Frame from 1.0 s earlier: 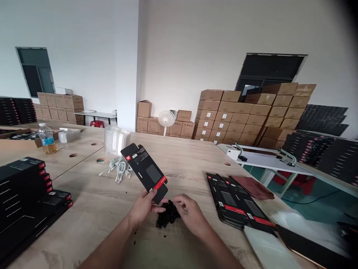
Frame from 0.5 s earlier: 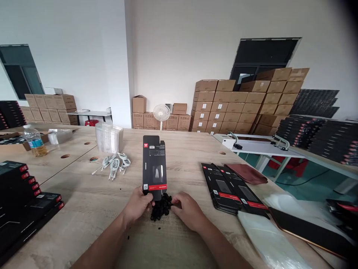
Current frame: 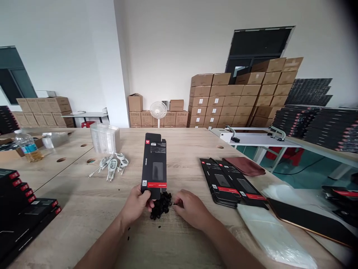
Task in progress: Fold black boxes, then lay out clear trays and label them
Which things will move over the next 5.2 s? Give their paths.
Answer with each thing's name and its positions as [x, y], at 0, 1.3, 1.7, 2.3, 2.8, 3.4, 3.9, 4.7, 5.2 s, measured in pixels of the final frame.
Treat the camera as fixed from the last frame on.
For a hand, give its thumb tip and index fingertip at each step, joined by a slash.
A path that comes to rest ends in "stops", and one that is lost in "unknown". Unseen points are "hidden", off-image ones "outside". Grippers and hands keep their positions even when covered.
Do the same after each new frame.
black retail box with red stripe: [154, 165] [151, 164] [157, 165] [155, 169] [159, 166] [169, 170] [170, 177] [157, 218] [174, 219]
left hand: [152, 192]/[153, 194] [158, 190]/[160, 190] [164, 196]/[165, 200] [162, 191]/[165, 194] [163, 191]/[168, 190] [166, 191]/[173, 189] [166, 199]/[170, 192] [160, 194]/[173, 203] [173, 207]/[174, 216]
right hand: [178, 206]/[176, 206] [174, 193]/[173, 194] [170, 193]/[169, 194] [175, 193]/[173, 196] [172, 195]/[168, 198] [170, 193]/[167, 194] [182, 181]/[175, 181] [191, 180]/[188, 178] [178, 189]/[170, 189]

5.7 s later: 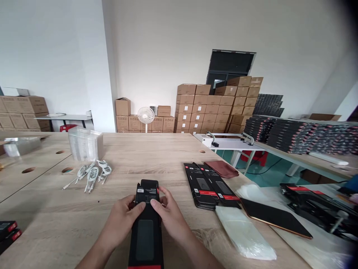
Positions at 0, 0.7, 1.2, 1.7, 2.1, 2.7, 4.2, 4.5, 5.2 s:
black retail box with red stripe: [147, 230] [147, 239] [149, 241] [148, 242] [139, 239] [130, 210] outside outside outside
black retail box with red stripe: [200, 184] [200, 184] [200, 184] [200, 184] [200, 184] [200, 184] hidden hidden [135, 169]
left hand: [145, 200]/[146, 195] [147, 203]/[152, 200] [150, 209]/[153, 203] [148, 205]/[151, 201] [140, 196]/[143, 198] [122, 231]/[125, 192] [35, 213]/[36, 206] [33, 216]/[34, 209] [143, 189]/[148, 180]
right hand: [153, 200]/[154, 187] [158, 194]/[155, 192] [159, 196]/[160, 205] [157, 198]/[156, 209] [151, 209]/[145, 196] [158, 199]/[160, 180] unknown

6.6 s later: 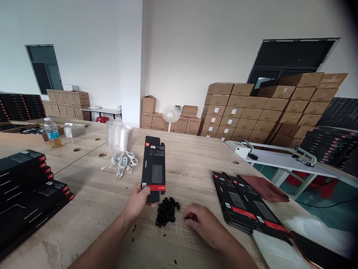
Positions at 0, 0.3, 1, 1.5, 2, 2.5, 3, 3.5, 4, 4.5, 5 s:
black retail box with red stripe: [154, 168] [149, 166] [160, 163] [178, 167] [189, 178] [182, 171] [155, 212] [164, 232] [186, 229] [163, 227] [170, 231]
left hand: [152, 189]/[155, 186] [158, 190]/[158, 186] [158, 190]/[159, 185] [171, 195]/[177, 193] [174, 204]/[182, 194] [181, 205]/[187, 201] [154, 185]/[174, 195] [171, 204]/[185, 217] [185, 218]/[188, 227] [166, 192]/[167, 197] [169, 195]/[168, 188]
right hand: [188, 219]/[184, 220] [187, 213]/[186, 218] [175, 208]/[176, 213] [172, 199]/[170, 205] [178, 203]/[174, 209] [183, 193]/[185, 194] [164, 221]/[172, 234] [201, 196]/[196, 191] [193, 198]/[187, 197] [173, 211]/[171, 199] [181, 206]/[179, 190]

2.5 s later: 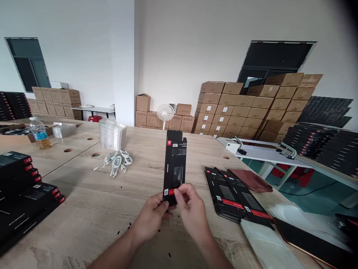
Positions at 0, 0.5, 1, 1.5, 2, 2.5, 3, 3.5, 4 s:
black retail box with red stripe: [175, 167] [150, 208] [160, 227] [182, 222] [159, 221] [166, 226] [168, 233] [169, 237] [174, 237]
left hand: [174, 200]/[180, 196] [148, 182]/[168, 191] [165, 200]/[178, 211] [178, 212]/[181, 220] [159, 188]/[161, 193] [163, 191]/[162, 184] [170, 202]/[172, 201] [172, 209]/[174, 204] [173, 209]/[174, 199]
right hand: [177, 189]/[178, 190] [158, 217]/[166, 228] [193, 190]/[189, 186] [185, 193]/[180, 192] [167, 206]/[165, 195] [175, 201]/[172, 186] [179, 197]/[176, 195] [180, 198]/[179, 208] [181, 199]/[183, 210]

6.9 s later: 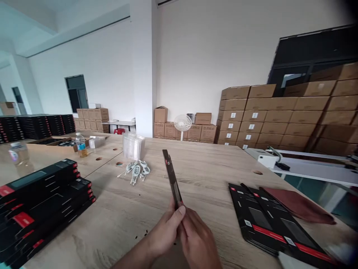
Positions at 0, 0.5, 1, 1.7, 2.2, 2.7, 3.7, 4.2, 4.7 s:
black retail box with red stripe: [173, 183] [160, 174] [155, 173] [168, 176] [194, 187] [185, 193] [177, 234] [175, 219] [177, 234]
left hand: [180, 205]/[185, 198] [168, 200]/[168, 195] [163, 197]/[163, 192] [176, 202]/[178, 200] [183, 213]/[189, 224] [190, 220]/[193, 226] [174, 207]/[199, 241] [174, 200]/[178, 209] [176, 206]/[169, 190]
right hand: [180, 220]/[173, 203] [189, 215]/[187, 215] [197, 215]/[193, 216] [195, 217]/[195, 221] [190, 217]/[187, 222] [203, 201]/[202, 203] [203, 219]/[195, 222] [183, 221]/[176, 223] [189, 214]/[192, 198]

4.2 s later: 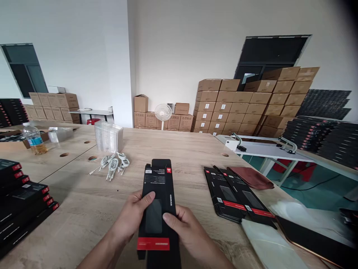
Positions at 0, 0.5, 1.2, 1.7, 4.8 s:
black retail box with red stripe: [158, 213] [159, 226] [164, 239] [168, 242] outside
black retail box with red stripe: [223, 192] [223, 192] [223, 192] [223, 192] [195, 161]
left hand: [156, 192]/[161, 200] [158, 197]/[150, 181] [166, 207]/[169, 207] [168, 214]/[169, 204] [91, 216]/[96, 196]
right hand: [165, 213]/[159, 215] [172, 202]/[174, 185] [176, 200]/[173, 198] [175, 203]/[175, 208] [198, 191]/[196, 175]

